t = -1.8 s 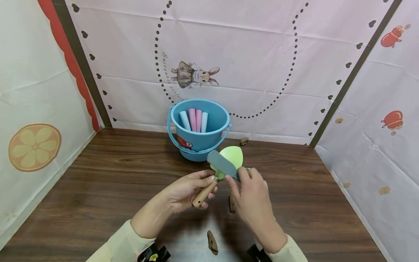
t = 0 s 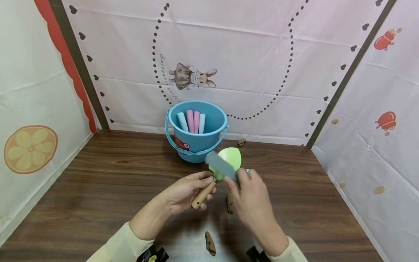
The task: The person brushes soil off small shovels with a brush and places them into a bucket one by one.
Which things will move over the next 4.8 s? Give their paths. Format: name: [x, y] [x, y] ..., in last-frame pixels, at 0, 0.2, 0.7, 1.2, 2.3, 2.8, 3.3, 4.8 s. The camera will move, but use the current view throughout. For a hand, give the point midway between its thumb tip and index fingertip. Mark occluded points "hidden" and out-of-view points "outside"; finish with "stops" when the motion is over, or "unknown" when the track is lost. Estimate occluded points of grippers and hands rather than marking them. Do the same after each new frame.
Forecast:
green shovel with wooden handle: [216, 178] [217, 178] [216, 178] [216, 178] [192, 128] [189, 126] hidden [180, 122]
grey-green brush: [230, 171] [233, 168] [227, 174] [261, 157] [267, 154] stops
left hand: [208, 178] [208, 179] [207, 178] [207, 179] [179, 126] [180, 127] [186, 119] [254, 210]
right hand: [224, 177] [225, 176] [222, 180] [251, 164] [258, 162] stops

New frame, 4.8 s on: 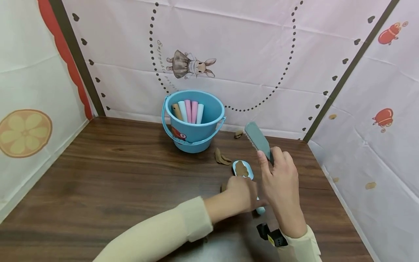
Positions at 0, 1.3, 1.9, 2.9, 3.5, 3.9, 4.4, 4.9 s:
light blue plastic shovel: [248, 180] [245, 178] [206, 155] [199, 158] [199, 159] [191, 163] [198, 159] [196, 157]
grey-green brush: [263, 144] [260, 146] [258, 147] [222, 163] [234, 158] [220, 165] [230, 161] [232, 159]
brown lump of clay soil: [242, 169] [254, 177] [226, 154] [227, 151] [218, 158] [227, 158] [225, 154] [215, 156]
left hand: [248, 201] [239, 193] [193, 155] [190, 157] [188, 158] [191, 163] [189, 159] [186, 159]
right hand: [254, 155] [252, 156] [250, 157] [216, 172] [229, 167] [215, 173] [226, 168] [227, 167]

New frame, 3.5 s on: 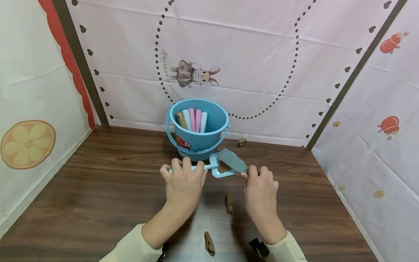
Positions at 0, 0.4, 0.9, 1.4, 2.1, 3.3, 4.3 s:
light blue plastic shovel: [206, 167] [198, 172] [205, 168] [203, 166] [199, 164] [206, 172] [205, 171]
grey-green brush: [240, 166] [226, 174] [236, 170] [238, 168] [251, 165] [228, 176] [238, 169]
brown lump of clay soil: [225, 166] [233, 166] [231, 162] [221, 165] [221, 160] [232, 165] [216, 189]
right hand: [236, 175] [222, 182] [233, 177] [233, 176] [244, 173] [223, 183] [232, 177]

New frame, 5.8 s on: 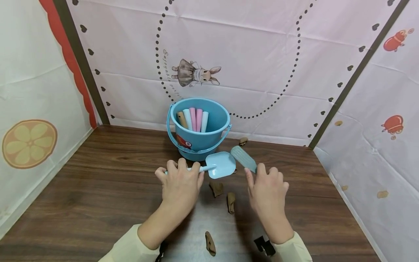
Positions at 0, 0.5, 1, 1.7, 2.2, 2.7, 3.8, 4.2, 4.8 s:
light blue plastic shovel: [203, 169] [206, 169] [205, 167] [214, 177] [217, 181] stops
grey-green brush: [250, 164] [238, 168] [256, 160] [250, 161] [228, 173] [257, 158] [227, 174] [252, 158] [255, 159]
left hand: [192, 169] [194, 170] [193, 167] [208, 177] [210, 181] [214, 184] [209, 181] [211, 182] [211, 184]
right hand: [241, 173] [233, 176] [248, 170] [243, 171] [223, 181] [249, 168] [224, 181] [243, 170] [245, 169]

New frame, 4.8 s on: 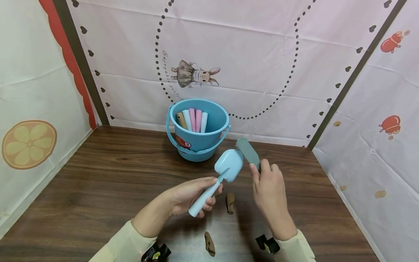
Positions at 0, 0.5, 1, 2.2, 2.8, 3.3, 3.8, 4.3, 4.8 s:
light blue plastic shovel: [217, 183] [216, 182] [217, 182] [187, 127] [191, 122] [190, 122] [190, 124] [184, 120] [184, 120]
grey-green brush: [254, 159] [228, 171] [255, 158] [259, 157] [259, 157] [258, 157] [255, 159] [251, 160] [255, 163]
left hand: [210, 184] [209, 182] [210, 184] [180, 129] [180, 122] [179, 124] [187, 118] [202, 175] [202, 179]
right hand: [244, 169] [224, 181] [248, 168] [252, 166] [251, 166] [251, 166] [248, 167] [244, 170] [249, 173]

